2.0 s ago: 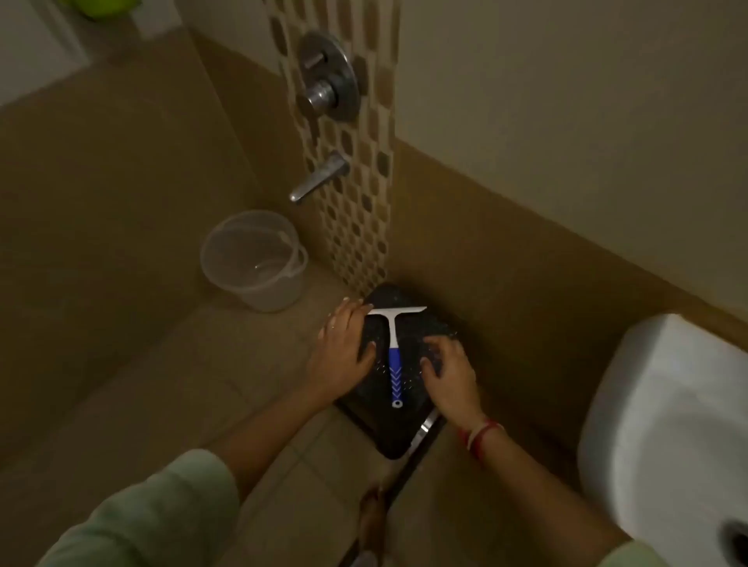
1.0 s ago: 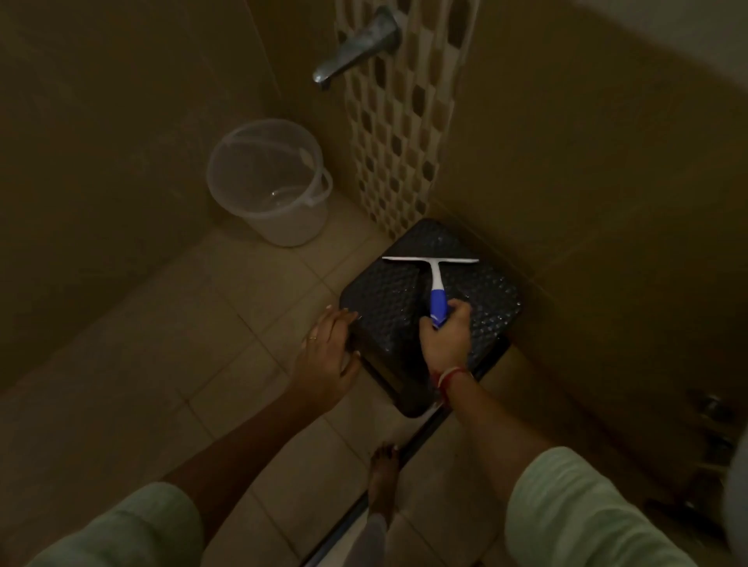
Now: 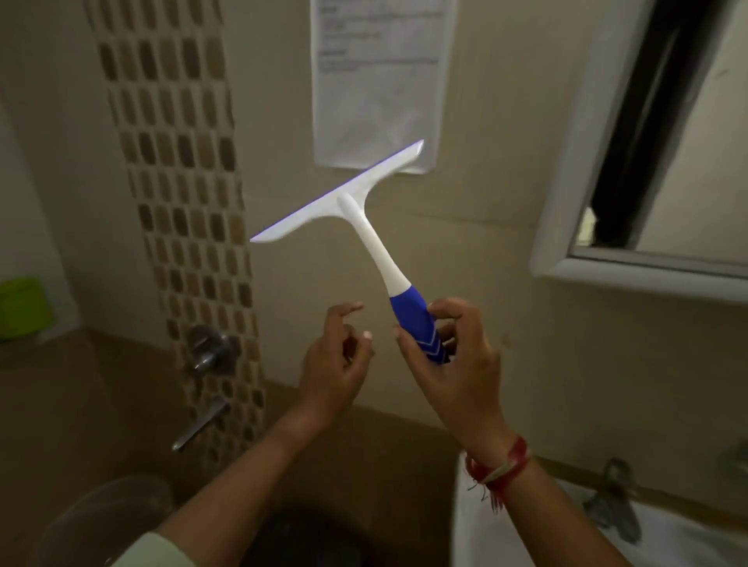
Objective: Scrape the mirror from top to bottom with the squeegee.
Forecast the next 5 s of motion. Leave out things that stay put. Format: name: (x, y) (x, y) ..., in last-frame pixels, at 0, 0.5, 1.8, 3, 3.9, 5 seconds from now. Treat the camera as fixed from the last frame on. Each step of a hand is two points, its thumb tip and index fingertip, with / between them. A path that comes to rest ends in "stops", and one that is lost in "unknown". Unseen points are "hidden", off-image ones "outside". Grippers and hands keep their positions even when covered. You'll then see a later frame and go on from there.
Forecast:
white squeegee with blue handle: (392, 276) outside outside outside outside outside
left hand: (370, 331)/(366, 303) (600, 105)/(601, 50) (632, 17)/outside (622, 25)/outside (619, 30)/outside (616, 30)/outside
right hand: (395, 335)/(428, 309) outside outside outside outside outside

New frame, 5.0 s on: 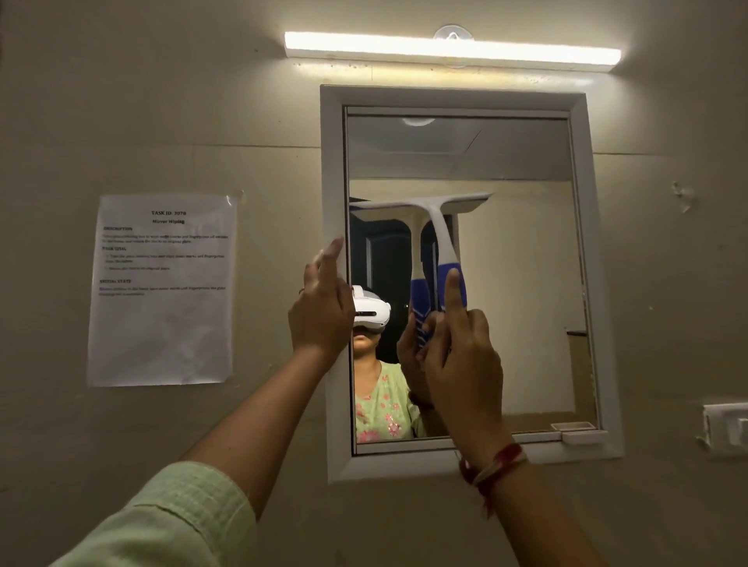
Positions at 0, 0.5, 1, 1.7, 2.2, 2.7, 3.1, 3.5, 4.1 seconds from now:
white squeegee with blue handle: (448, 258) (448, 273) (450, 288) (451, 337) (452, 363) (452, 376) (452, 419) (454, 401) (453, 427)
right hand: (430, 319)/(456, 271) (432, 333)/(459, 288) (435, 350)/(460, 303) (432, 403)/(456, 352) (430, 427)/(458, 378) (432, 443)/(459, 393) (425, 487)/(454, 435) (432, 476)/(460, 422) (423, 497)/(456, 445)

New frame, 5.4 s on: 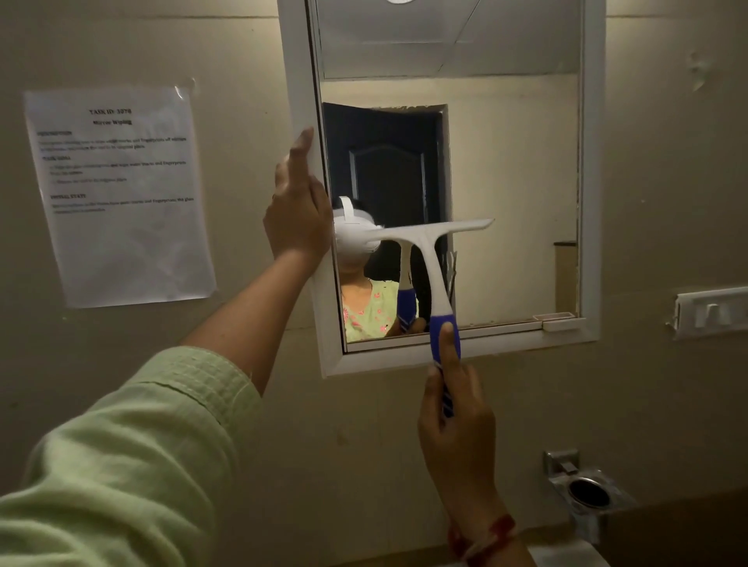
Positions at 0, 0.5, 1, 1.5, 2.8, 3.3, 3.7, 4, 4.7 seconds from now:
white squeegee with blue handle: (441, 307) (438, 336) (441, 320) (442, 338) (446, 389) (452, 396) (450, 414) (451, 388) (451, 409)
left hand: (306, 174)/(304, 136) (308, 174)/(306, 143) (309, 174)/(305, 143) (307, 173)/(305, 143) (306, 175)/(303, 142) (307, 172)/(303, 153) (308, 174)/(301, 162) (304, 172)/(299, 151) (303, 173)/(299, 154)
right hand: (425, 374)/(448, 325) (417, 404)/(439, 356) (426, 394)/(446, 339) (426, 406)/(449, 356) (428, 458)/(445, 411) (431, 464)/(453, 418) (427, 482)/(447, 434) (437, 467)/(450, 411) (433, 481)/(451, 434)

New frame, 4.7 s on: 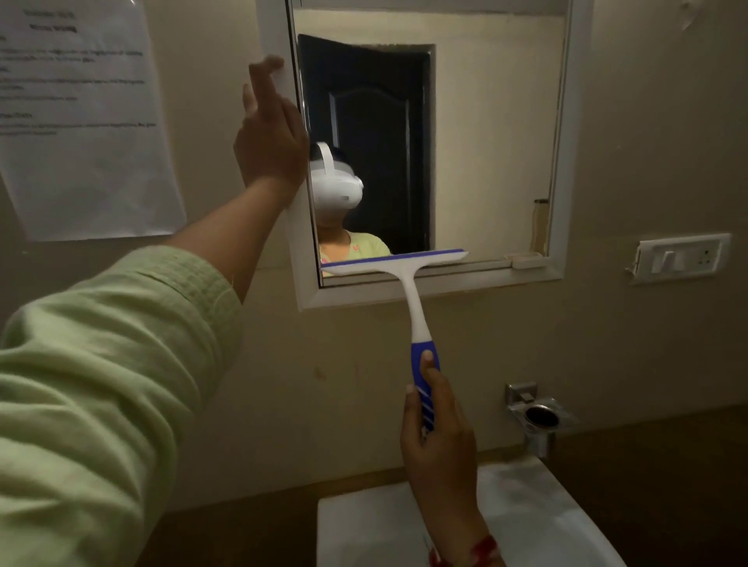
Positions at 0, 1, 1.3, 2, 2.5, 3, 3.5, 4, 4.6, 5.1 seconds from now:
white squeegee with blue handle: (421, 334) outside outside outside (500, 3) (506, 40) (508, 79) (505, 150) (501, 173) (498, 196)
right hand: (402, 397)/(419, 355) (510, 62)/(544, 3) (494, 0)/outside (490, 18)/outside (482, 82)/(518, 10) (491, 114)/(528, 48) (491, 151)/(526, 88) (488, 221)/(515, 165) (484, 243)/(513, 189) (481, 265)/(508, 214)

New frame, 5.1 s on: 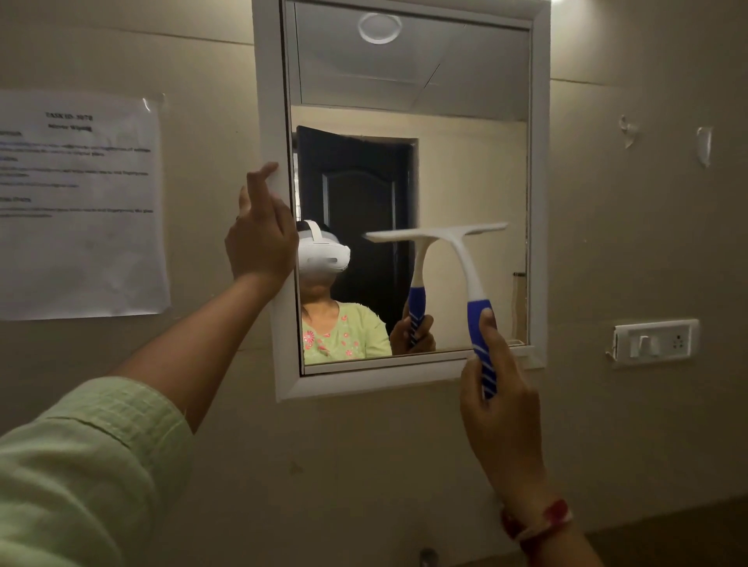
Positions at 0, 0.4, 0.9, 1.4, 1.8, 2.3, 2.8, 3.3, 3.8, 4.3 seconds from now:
white squeegee with blue handle: (477, 295) (475, 256) (472, 298) (477, 358) (486, 351) (479, 325) (470, 336) (473, 375) (478, 391) (486, 422)
right hand: (463, 360)/(487, 313) (465, 317)/(490, 269) (457, 360)/(482, 317) (463, 423)/(484, 377) (472, 415)/(491, 373) (464, 386)/(489, 342) (457, 404)/(478, 356) (461, 446)/(479, 395) (468, 459)/(485, 409) (478, 495)/(494, 440)

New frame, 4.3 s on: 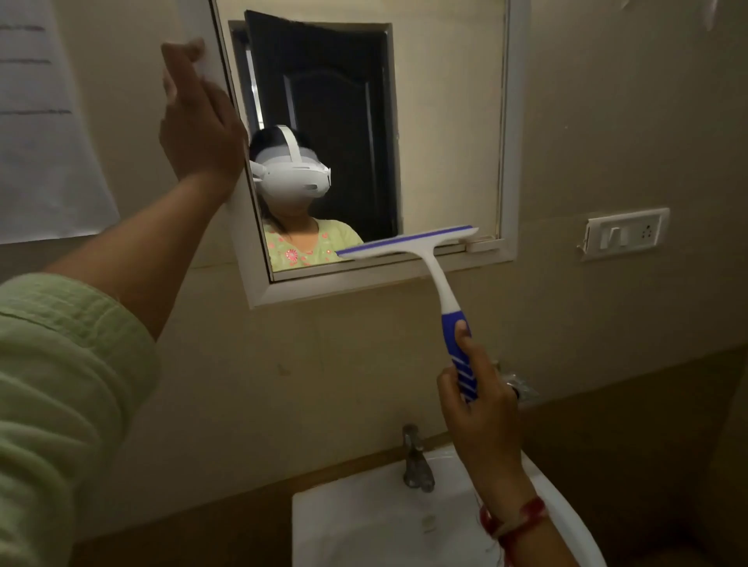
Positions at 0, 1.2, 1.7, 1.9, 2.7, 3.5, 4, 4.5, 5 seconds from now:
white squeegee with blue handle: (450, 306) (461, 274) (459, 282) (460, 185) outside outside outside outside (478, 13)
left hand: (198, 79)/(188, 53) (198, 79)/(206, 79) (196, 77)/(209, 75) (196, 76)/(188, 60) (213, 90)/(191, 48) (227, 118)/(194, 55) stops
right hand: (442, 369)/(458, 321) (451, 337)/(471, 291) (455, 346)/(474, 300) (454, 254)/(476, 209) outside outside (460, 28)/outside (466, 74)/(497, 13) (469, 97)/(499, 38)

